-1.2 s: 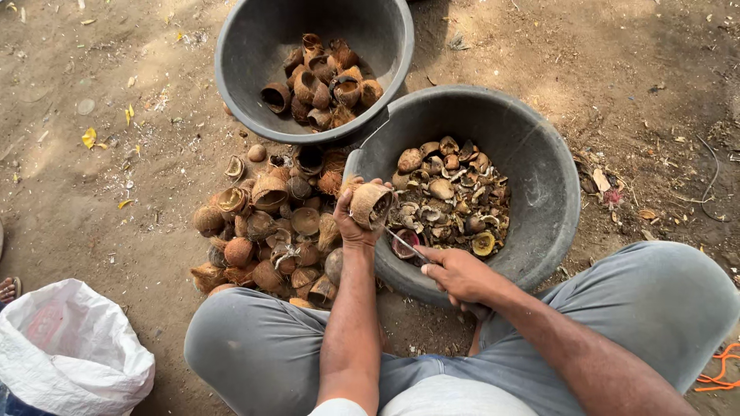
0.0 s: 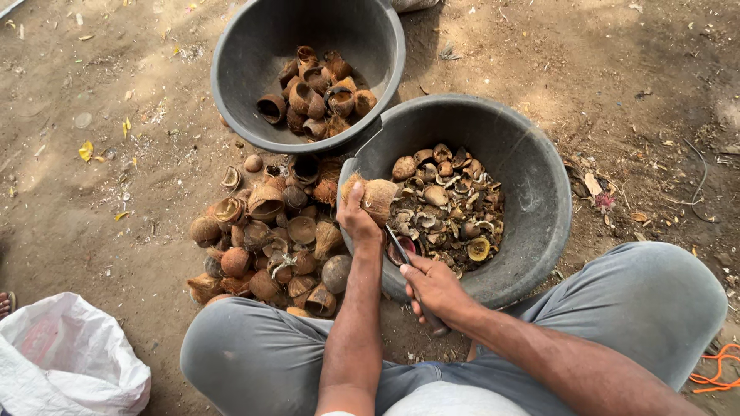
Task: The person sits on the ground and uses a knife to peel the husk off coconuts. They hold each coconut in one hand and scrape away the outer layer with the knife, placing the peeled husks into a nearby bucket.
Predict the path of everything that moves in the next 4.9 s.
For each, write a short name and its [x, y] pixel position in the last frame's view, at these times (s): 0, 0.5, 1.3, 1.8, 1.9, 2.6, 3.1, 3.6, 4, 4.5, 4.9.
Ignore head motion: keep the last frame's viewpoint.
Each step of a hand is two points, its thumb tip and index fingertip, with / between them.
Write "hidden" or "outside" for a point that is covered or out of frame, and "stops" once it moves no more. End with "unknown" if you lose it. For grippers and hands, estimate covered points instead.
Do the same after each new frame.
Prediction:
knife with dark handle: [412, 274] [411, 243] [410, 252] [411, 255] [411, 256] [414, 260] [416, 251] [416, 246] [410, 256] [414, 241] [414, 249]
left hand: [357, 187]/[359, 180] [352, 189]/[363, 185] [343, 190]/[364, 180] [354, 190]/[371, 185] [358, 191]/[373, 187] [344, 185]/[358, 180] [350, 187]/[374, 179] stops
right hand: [403, 271]/[395, 254] [415, 259]/[409, 237] [424, 267]/[416, 244] [426, 268]/[416, 246] [422, 270]/[413, 250] [408, 259]/[399, 247] [423, 264]/[419, 243] [433, 263]/[422, 240] [418, 268]/[414, 248] [420, 253]/[417, 237] [409, 251]/[401, 239]

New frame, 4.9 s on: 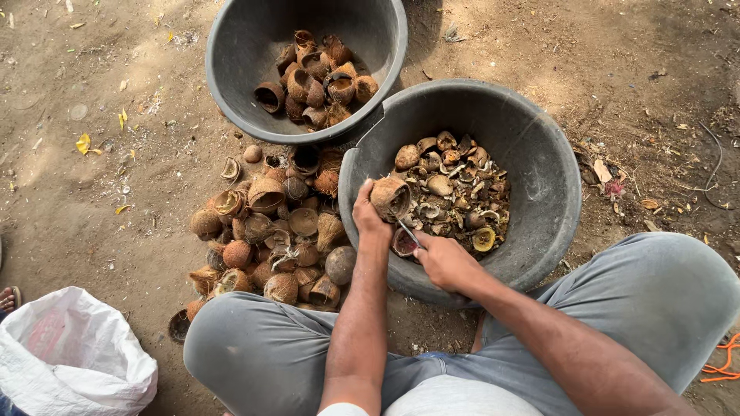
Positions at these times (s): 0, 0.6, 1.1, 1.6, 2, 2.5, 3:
brown hairy coconut shell: [390, 198] [382, 193] [375, 198] [383, 202] [386, 209] [386, 194] [373, 194]
knife with dark handle: [417, 243] [422, 248] [424, 239] [424, 249] [421, 261] [411, 236] [421, 241]
left hand: [366, 180]/[374, 176] [366, 183]/[376, 169] [355, 178]/[374, 171] [367, 180]/[378, 176] [372, 188]/[383, 187] [361, 183]/[368, 182] [349, 181]/[364, 175]
right hand: [412, 245]/[404, 233] [417, 249]/[409, 250] [451, 259]/[432, 231] [446, 263]/[431, 238] [416, 258]/[409, 246] [416, 248]/[414, 231] [421, 249]/[411, 234]

